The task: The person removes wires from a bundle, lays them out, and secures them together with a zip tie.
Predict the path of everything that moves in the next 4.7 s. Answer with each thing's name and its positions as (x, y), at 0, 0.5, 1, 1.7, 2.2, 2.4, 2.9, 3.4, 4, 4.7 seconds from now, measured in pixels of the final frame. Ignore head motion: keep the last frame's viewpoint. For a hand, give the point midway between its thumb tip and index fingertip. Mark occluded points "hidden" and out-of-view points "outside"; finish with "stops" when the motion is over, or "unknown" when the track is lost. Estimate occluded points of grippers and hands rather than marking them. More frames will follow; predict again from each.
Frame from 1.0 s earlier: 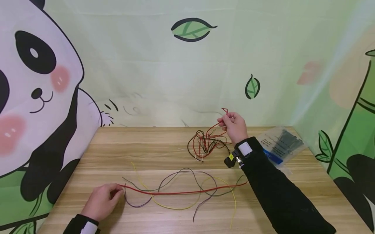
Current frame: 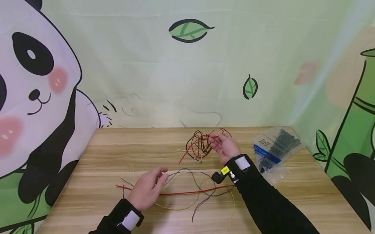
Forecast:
long red wire: (205, 136) (203, 149) (212, 156) (219, 159) (217, 157) (218, 158) (220, 159) (220, 163) (222, 170) (218, 167)
left hand: (168, 169) (179, 181) (184, 184) (186, 190) (184, 192) (184, 193) (181, 193) (176, 194) (165, 198) (166, 209)
right hand: (214, 132) (205, 141) (190, 158) (188, 172) (191, 176) (193, 176) (200, 174) (207, 168) (214, 159) (215, 155)

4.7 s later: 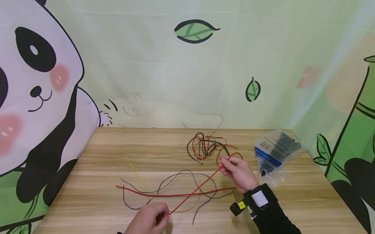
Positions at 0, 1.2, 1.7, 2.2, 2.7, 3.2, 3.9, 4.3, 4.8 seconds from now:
long red wire: (220, 169) (219, 172) (220, 174) (224, 177) (223, 177) (227, 177) (225, 178) (219, 179) (213, 184)
left hand: (167, 211) (162, 209) (159, 210) (157, 213) (155, 212) (151, 210) (145, 207) (140, 205) (132, 198)
right hand: (217, 156) (232, 148) (244, 144) (261, 144) (263, 143) (261, 145) (267, 149) (272, 149) (272, 150)

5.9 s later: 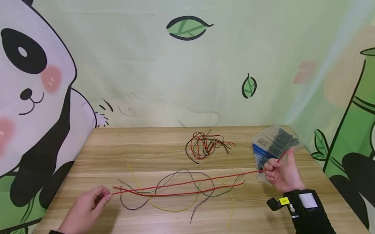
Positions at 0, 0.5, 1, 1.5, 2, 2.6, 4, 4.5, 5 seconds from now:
long red wire: (197, 181) (190, 178) (188, 179) (184, 178) (180, 182) (178, 185) (178, 188) stops
left hand: (115, 190) (113, 189) (107, 188) (104, 189) (101, 184) (101, 187) (108, 189) (132, 192) (167, 203)
right hand: (276, 154) (265, 151) (262, 156) (259, 159) (252, 162) (248, 167) (251, 167) (230, 164) (193, 163)

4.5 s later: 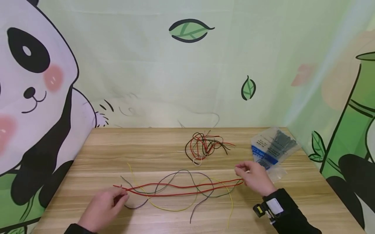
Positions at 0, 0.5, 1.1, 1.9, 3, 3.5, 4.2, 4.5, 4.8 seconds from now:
white wire: (197, 162) (197, 162) (195, 159) (196, 152) (192, 168) (186, 168) stops
left hand: (132, 191) (167, 203) (171, 206) (170, 205) (176, 193) (182, 168) stops
right hand: (229, 164) (193, 163) (192, 163) (194, 151) (193, 156) (186, 158) stops

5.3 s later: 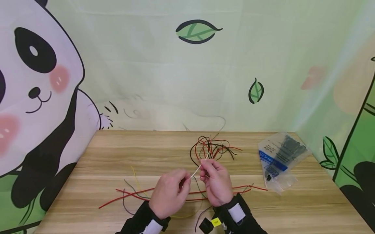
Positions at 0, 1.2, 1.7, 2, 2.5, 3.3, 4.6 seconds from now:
white wire: (197, 170) (210, 166) (209, 166) (208, 166) (209, 165) (209, 168) (200, 158)
left hand: (187, 176) (187, 180) (188, 181) (187, 180) (186, 179) (184, 179) (155, 162)
right hand: (198, 157) (224, 146) (226, 144) (226, 146) (224, 142) (230, 141) (237, 138)

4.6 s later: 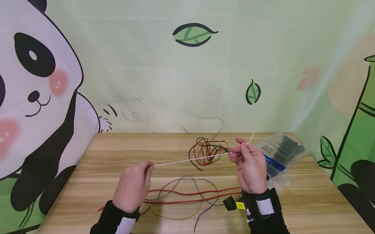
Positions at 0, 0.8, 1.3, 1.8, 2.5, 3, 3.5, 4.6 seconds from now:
white wire: (198, 159) (200, 171) (197, 177) (188, 199) (180, 189) (179, 185) (180, 191) (177, 202)
left hand: (153, 163) (182, 177) (159, 187) (144, 196) (158, 189) (162, 184) (153, 191) (152, 186)
right hand: (235, 138) (221, 144) (227, 159) (230, 177) (197, 204) (190, 193) (203, 184) (201, 187)

